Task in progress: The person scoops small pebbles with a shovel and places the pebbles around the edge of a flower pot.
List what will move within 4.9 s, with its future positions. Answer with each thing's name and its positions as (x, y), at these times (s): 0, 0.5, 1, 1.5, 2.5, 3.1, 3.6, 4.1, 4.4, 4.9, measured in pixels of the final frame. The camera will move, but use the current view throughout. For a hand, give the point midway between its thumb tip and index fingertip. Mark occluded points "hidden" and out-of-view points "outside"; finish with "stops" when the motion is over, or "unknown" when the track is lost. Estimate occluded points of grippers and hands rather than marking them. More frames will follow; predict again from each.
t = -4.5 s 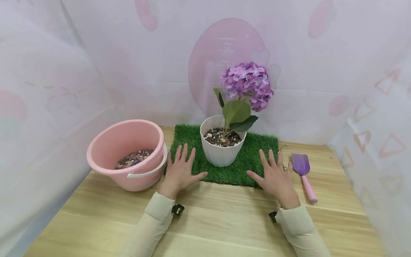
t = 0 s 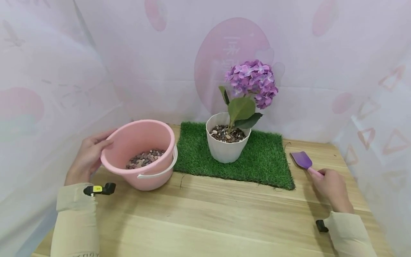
pink plastic bucket with white handle: (140, 155) (143, 163) (152, 172) (166, 175) (185, 173) stops
purple shovel with pink handle: (310, 170) (311, 167) (307, 164) (303, 160) (302, 151) (299, 144) (291, 139) (273, 138) (259, 139) (234, 144)
left hand: (111, 134) (114, 142) (121, 149) (134, 153) (153, 150) stops
right hand: (305, 172) (306, 169) (305, 167) (303, 163) (303, 154) (297, 147) (291, 143) (276, 143) (267, 143) (245, 147)

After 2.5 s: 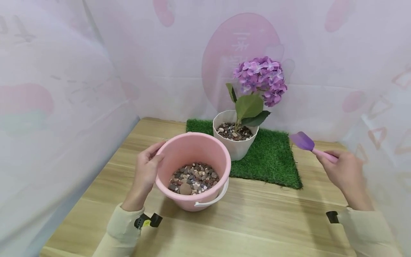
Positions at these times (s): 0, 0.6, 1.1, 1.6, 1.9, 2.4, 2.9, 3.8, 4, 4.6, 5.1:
purple shovel with pink handle: (314, 151) (311, 143) (304, 138) (287, 137) (274, 138) (251, 143) (238, 149) (222, 157) (220, 159) (211, 166) (206, 168)
right hand: (312, 154) (307, 146) (301, 142) (286, 142) (277, 141) (254, 146) (237, 153) (218, 160) (217, 160) (209, 163) (206, 165)

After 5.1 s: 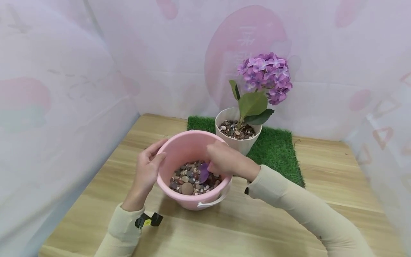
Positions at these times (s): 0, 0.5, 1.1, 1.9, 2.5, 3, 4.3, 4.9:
purple shovel with pink handle: (209, 168) (207, 169) (201, 173) (199, 175) (197, 169) (199, 166) (230, 151) (254, 143)
right hand: (209, 164) (206, 168) (201, 172) (193, 174) (193, 168) (196, 164) (231, 151) (255, 143)

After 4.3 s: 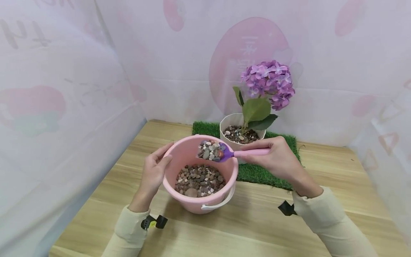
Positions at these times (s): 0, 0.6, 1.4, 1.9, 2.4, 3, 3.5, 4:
purple shovel with pink handle: (234, 154) (257, 147) (274, 139) (274, 136) (274, 133) (274, 130) (266, 129) (258, 131)
right hand: (235, 154) (258, 147) (274, 139) (271, 135) (269, 132) (269, 131) (262, 130) (253, 133)

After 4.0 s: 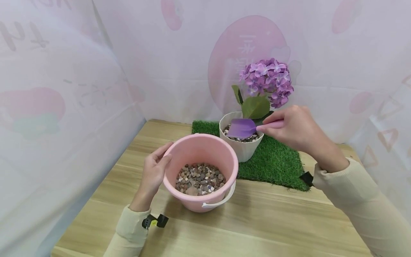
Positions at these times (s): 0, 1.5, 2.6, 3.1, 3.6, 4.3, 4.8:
purple shovel with pink handle: (258, 128) (220, 156) (202, 171) (198, 171) (202, 166) (210, 164) (223, 158)
right hand: (253, 131) (214, 156) (197, 169) (193, 169) (197, 166) (210, 163) (222, 157)

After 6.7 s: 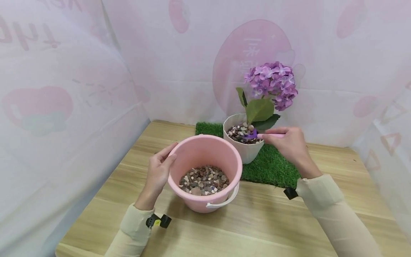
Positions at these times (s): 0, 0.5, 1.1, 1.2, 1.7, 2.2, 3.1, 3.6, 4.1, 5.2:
purple shovel with pink handle: (258, 136) (252, 132) (252, 129) (253, 128) (253, 127) (253, 124) (262, 128) (261, 123) (252, 125) (229, 158)
right hand: (256, 135) (249, 131) (249, 127) (249, 126) (250, 126) (254, 124) (258, 128) (257, 124) (248, 128) (223, 158)

